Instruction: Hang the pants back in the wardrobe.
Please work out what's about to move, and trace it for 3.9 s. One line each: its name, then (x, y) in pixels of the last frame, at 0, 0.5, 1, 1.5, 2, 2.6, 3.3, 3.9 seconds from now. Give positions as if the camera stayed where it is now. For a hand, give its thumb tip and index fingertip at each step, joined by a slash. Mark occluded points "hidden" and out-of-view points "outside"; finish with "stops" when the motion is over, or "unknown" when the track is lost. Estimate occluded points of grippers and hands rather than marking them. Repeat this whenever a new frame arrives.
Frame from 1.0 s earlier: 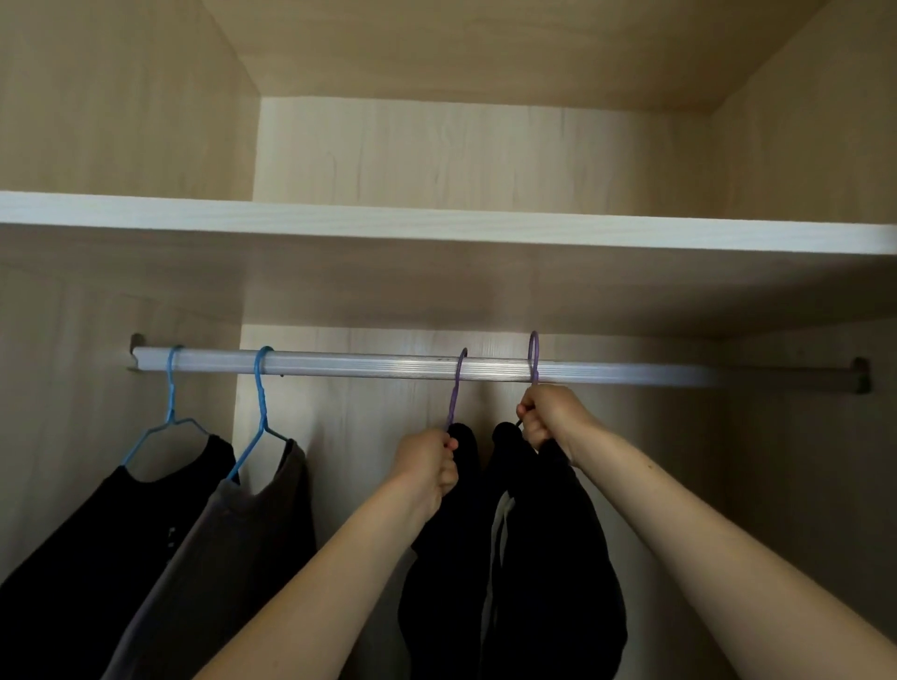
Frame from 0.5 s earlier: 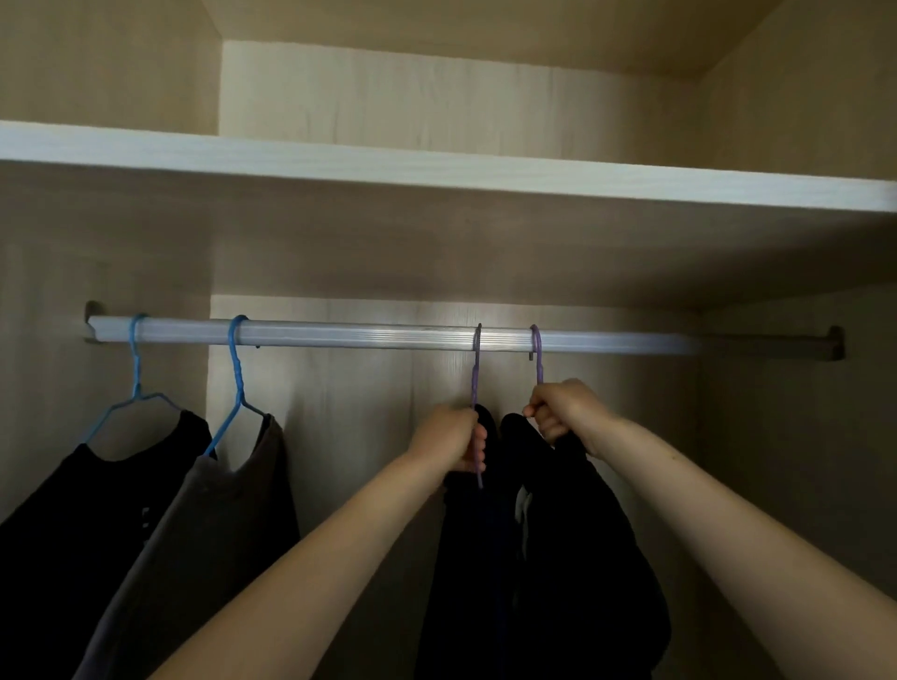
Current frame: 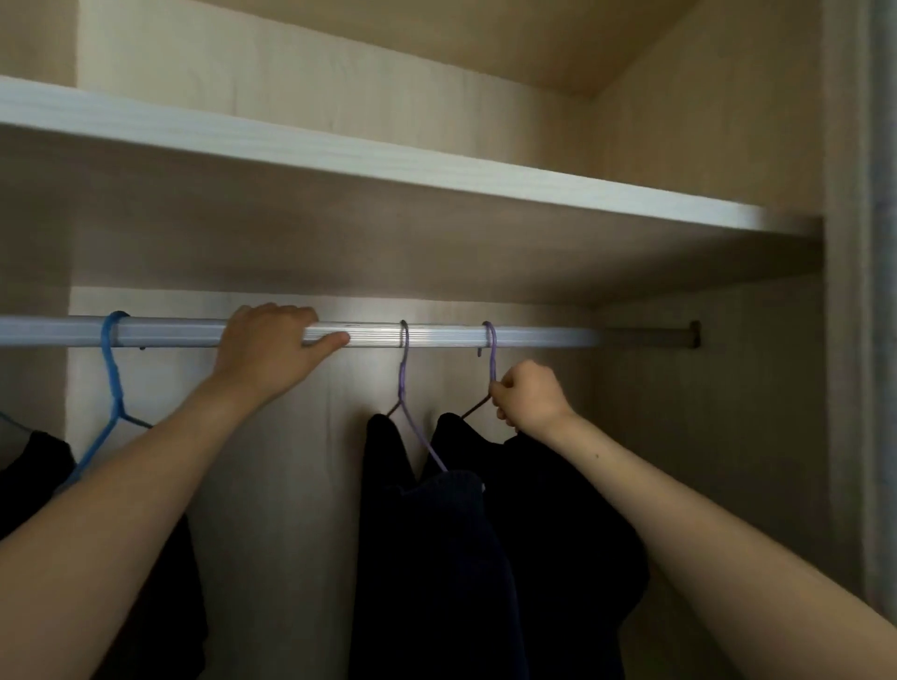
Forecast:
black pants with white drawstrings on purple hanger: (561, 540) (641, 551) outside stops
navy pants on purple hanger: (432, 561) (432, 561) (432, 561) (452, 582) (539, 589) (502, 572) stops
gray shirt on blue hanger: (154, 603) (154, 603) (154, 603) (154, 603) (154, 603) (64, 679) (261, 580) (324, 608)
left hand: (345, 337)/(312, 340) (350, 340)/(320, 344) (347, 337)/(321, 336) (345, 335)/(319, 340) (346, 334)/(318, 345) (144, 385)/(110, 353) (295, 425)/(292, 447) (280, 396)/(291, 391)
right hand: (499, 384)/(498, 409) (589, 384)/(597, 394) (441, 376)/(459, 407) (457, 406)/(462, 425) (521, 407)/(520, 432) (400, 331)/(400, 334) stops

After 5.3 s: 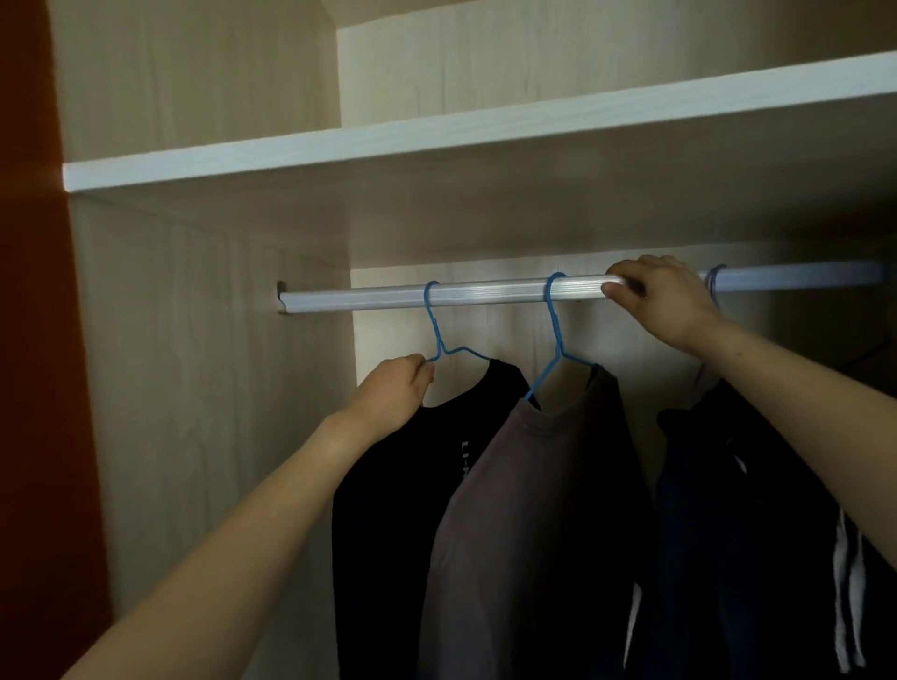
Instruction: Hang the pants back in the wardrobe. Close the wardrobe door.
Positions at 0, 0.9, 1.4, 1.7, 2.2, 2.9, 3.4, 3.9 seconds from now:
black lettered shirt on blue hanger: (399, 519) outside outside outside outside outside outside hidden
left hand: (427, 362)/(422, 387) outside outside outside outside outside outside outside
right hand: (609, 282)/(610, 282) outside unknown

